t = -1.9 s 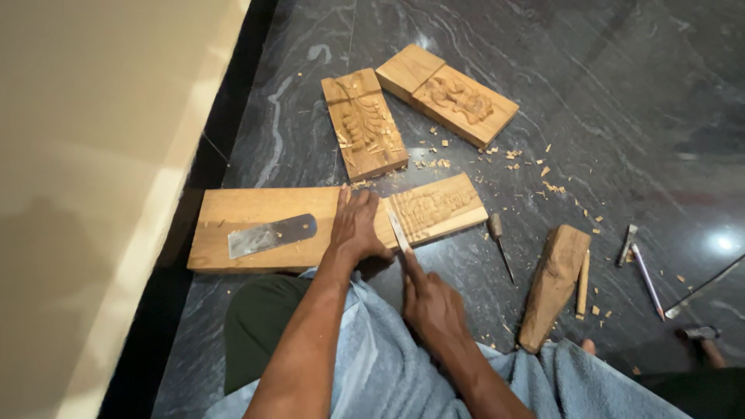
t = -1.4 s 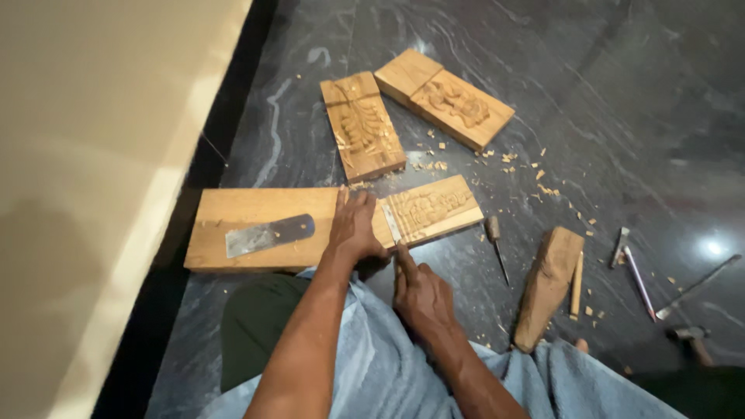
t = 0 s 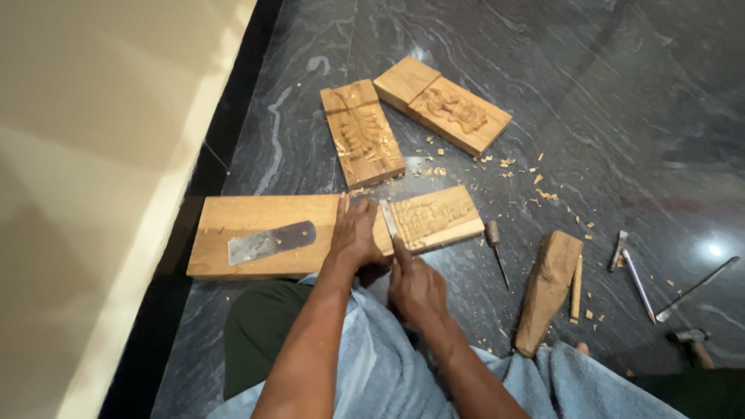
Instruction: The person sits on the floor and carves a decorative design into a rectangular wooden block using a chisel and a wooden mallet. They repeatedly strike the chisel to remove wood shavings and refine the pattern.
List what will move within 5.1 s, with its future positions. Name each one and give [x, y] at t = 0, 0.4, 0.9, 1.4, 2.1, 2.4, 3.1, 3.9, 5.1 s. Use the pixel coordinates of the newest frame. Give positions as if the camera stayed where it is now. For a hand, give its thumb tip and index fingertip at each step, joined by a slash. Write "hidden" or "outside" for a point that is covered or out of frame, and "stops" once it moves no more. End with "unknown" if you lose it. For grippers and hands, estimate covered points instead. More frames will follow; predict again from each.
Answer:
flat steel file with wooden handle: [395, 235] [403, 259] [397, 256] [397, 255] [391, 234] [399, 254] [393, 241] [398, 255] [399, 245]
right hand: [399, 266]/[399, 242] [404, 286]/[403, 257] [400, 284]/[401, 253] [398, 275]/[399, 247] [391, 266]/[391, 239] [400, 283]/[399, 252] [396, 271]/[397, 243] [399, 275]/[400, 249] [400, 275]/[402, 247]

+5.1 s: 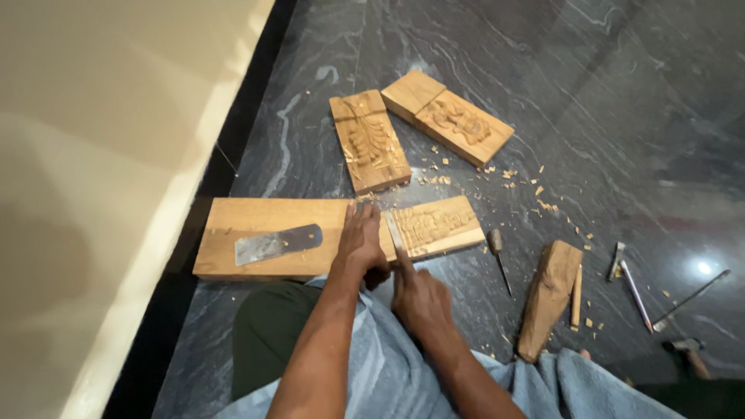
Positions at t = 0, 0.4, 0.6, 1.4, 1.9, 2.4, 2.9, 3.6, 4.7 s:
pale carved wooden block with grooved bands: [426, 229] [425, 229] [424, 230] [424, 227] [423, 229] [410, 194] [418, 231] [413, 248] [408, 217]
flat steel file with wooden handle: [399, 247] [402, 258] [397, 247] [511, 253] [541, 242] [546, 234] [539, 243] [519, 256] [431, 277]
left hand: [387, 267]/[373, 208] [389, 265]/[373, 204] [390, 266]/[373, 204] [409, 288]/[409, 278] [409, 284]/[375, 210] [392, 231]/[372, 229] [399, 275]/[373, 211] [378, 263]/[378, 219] [391, 251]/[373, 201]
right hand: [398, 276]/[401, 249] [400, 280]/[402, 254] [399, 268]/[399, 243] [513, 282]/[523, 253] [537, 270]/[550, 242] [541, 265]/[556, 237] [538, 273]/[553, 247] [520, 282]/[534, 256] [437, 313]/[450, 268]

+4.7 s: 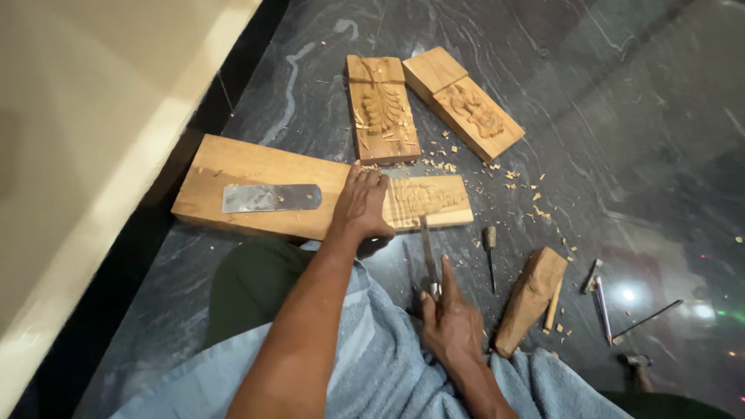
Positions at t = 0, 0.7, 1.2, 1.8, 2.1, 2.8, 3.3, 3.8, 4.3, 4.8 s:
pale carved wooden block with grooved bands: [417, 203] [411, 194] [413, 193] [414, 195] [414, 187] [420, 187] stops
flat steel file with wooden handle: [431, 265] [415, 247] [414, 247] [438, 238] [438, 240] [417, 244] [418, 245] [419, 240] [440, 234] [417, 242]
left hand: [392, 232]/[385, 179] [391, 229]/[379, 171] [390, 229]/[380, 173] [389, 229]/[382, 173] [395, 223]/[380, 168] [399, 220]/[384, 165] stops
right hand: [429, 301]/[451, 260] [416, 283]/[420, 249] [413, 285]/[418, 252] [423, 269]/[446, 238] [441, 273]/[447, 247] [422, 283]/[424, 254] [421, 284]/[425, 252] [422, 282]/[425, 249] [437, 277]/[443, 246] [421, 283]/[424, 252]

